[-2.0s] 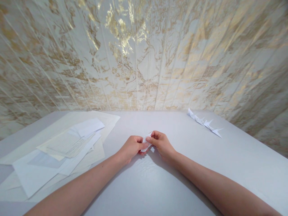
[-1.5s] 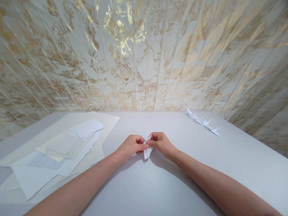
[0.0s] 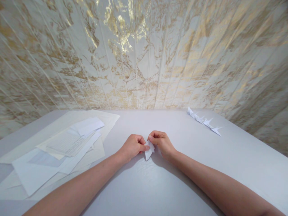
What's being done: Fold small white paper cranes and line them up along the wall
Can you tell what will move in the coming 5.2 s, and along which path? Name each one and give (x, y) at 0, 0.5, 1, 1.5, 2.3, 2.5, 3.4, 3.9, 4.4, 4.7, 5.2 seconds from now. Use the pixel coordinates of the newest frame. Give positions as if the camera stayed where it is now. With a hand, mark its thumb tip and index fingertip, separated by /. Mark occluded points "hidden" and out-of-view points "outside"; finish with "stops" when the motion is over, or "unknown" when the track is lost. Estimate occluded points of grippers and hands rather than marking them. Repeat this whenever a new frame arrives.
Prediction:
partly folded white paper crane: (149, 150) (146, 144) (146, 139) (145, 135) (144, 140) (142, 141) (144, 146) stops
left hand: (150, 148)/(144, 147) (148, 140)/(141, 143) (146, 137)/(147, 131) (143, 135)/(144, 132) (140, 142)/(144, 140) (140, 141)/(142, 139) (141, 142)/(141, 144) (141, 139)/(140, 142) (142, 139)/(140, 141) (141, 140)/(140, 142) (141, 141)/(140, 137)
right hand: (148, 138)/(151, 141) (146, 135)/(148, 139) (148, 136)/(151, 134) (148, 137)/(148, 134) (147, 143)/(143, 139) (145, 142)/(142, 140) (146, 140)/(146, 143) (146, 138)/(147, 142) stops

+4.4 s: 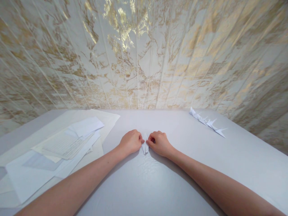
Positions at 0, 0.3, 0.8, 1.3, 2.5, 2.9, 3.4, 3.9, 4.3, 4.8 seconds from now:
right hand: (148, 141)/(149, 144) (148, 140)/(150, 144) (147, 142)/(150, 143) (151, 141)/(149, 142) (150, 142)/(145, 137) (149, 141)/(145, 140) (147, 143)/(143, 138) (150, 137)/(147, 133) (150, 138)/(148, 139) (151, 140)/(149, 141)

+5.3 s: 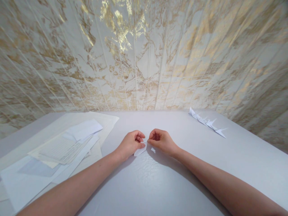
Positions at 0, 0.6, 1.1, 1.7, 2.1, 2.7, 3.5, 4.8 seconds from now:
partly folded white paper crane: (141, 149) (141, 150) (146, 148) (145, 151) (146, 153) (146, 150) stops
left hand: (146, 146)/(144, 140) (146, 143)/(143, 146) (145, 145)/(142, 141) (140, 146)/(144, 150) (142, 152)/(141, 155) (142, 150)/(142, 153) (144, 144)/(141, 148) (140, 146)/(141, 143)
right hand: (149, 142)/(151, 140) (148, 136)/(148, 136) (151, 140)/(148, 138) (148, 156)/(145, 148) (148, 158)/(146, 152) (151, 146)/(149, 151) (147, 144)/(150, 148) (149, 145)/(149, 144)

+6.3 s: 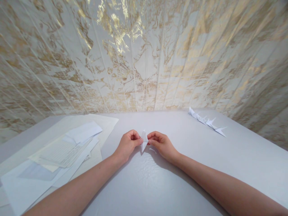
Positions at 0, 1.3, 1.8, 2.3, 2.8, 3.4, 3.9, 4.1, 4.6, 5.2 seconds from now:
left hand: (145, 140)/(138, 140) (146, 140)/(143, 142) (144, 140)/(142, 145) (143, 140)/(139, 146) (146, 140)/(144, 143) (144, 140)/(139, 145) (144, 140)/(138, 144) (145, 140)/(140, 145) (147, 142)/(145, 144) (147, 141)/(144, 143)
right hand: (147, 141)/(147, 140) (145, 146)/(146, 141) (144, 147)/(145, 140) (147, 146)/(144, 141) (147, 141)/(148, 138) (146, 141)/(147, 141) (147, 139)/(147, 141) stops

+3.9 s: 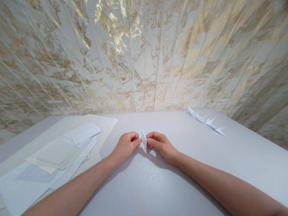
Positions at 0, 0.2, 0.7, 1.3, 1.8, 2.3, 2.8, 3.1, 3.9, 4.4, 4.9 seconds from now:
partly folded white paper crane: (143, 141) (145, 141) (147, 142) (146, 142) (145, 145) (143, 150) (142, 153) (141, 152) (142, 148) (143, 150) (144, 152)
left hand: (143, 140)/(137, 145) (144, 140)/(140, 145) (147, 142)/(144, 144) (146, 141)/(143, 143) (145, 143)/(143, 145) (142, 146)/(141, 140) (135, 153)/(140, 150) (138, 154)/(140, 150) (138, 149)/(140, 151) (139, 151)/(140, 152) (143, 153)/(142, 158)
right hand: (146, 140)/(146, 141) (147, 139)/(147, 141) (147, 139)/(149, 141) (147, 139)/(149, 141) (146, 139)/(149, 143) (151, 146)/(145, 143) (144, 155)/(143, 151) (145, 153)/(144, 153) (144, 148)/(144, 152) (144, 153)/(144, 151) (145, 152)/(145, 153)

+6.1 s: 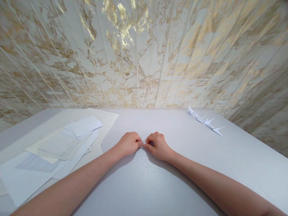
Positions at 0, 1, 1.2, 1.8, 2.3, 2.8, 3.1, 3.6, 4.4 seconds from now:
partly folded white paper crane: (144, 143) (143, 143) (143, 143) (142, 143) (144, 144) (144, 143) (143, 143) (147, 141) (148, 137)
left hand: (141, 143)/(141, 147) (140, 142)/(139, 146) (140, 143)/(139, 145) (139, 146)/(140, 142) (143, 141)/(141, 143) (140, 140)/(141, 138) (140, 139)/(142, 139) (146, 142)/(145, 132) (147, 139)/(150, 139)
right hand: (144, 146)/(147, 147) (144, 145)/(147, 146) (144, 145)/(148, 146) (144, 146)/(145, 140) (144, 146)/(145, 140) (144, 145)/(145, 139) (144, 146)/(144, 140) (145, 145)/(146, 146) (149, 138)/(150, 140)

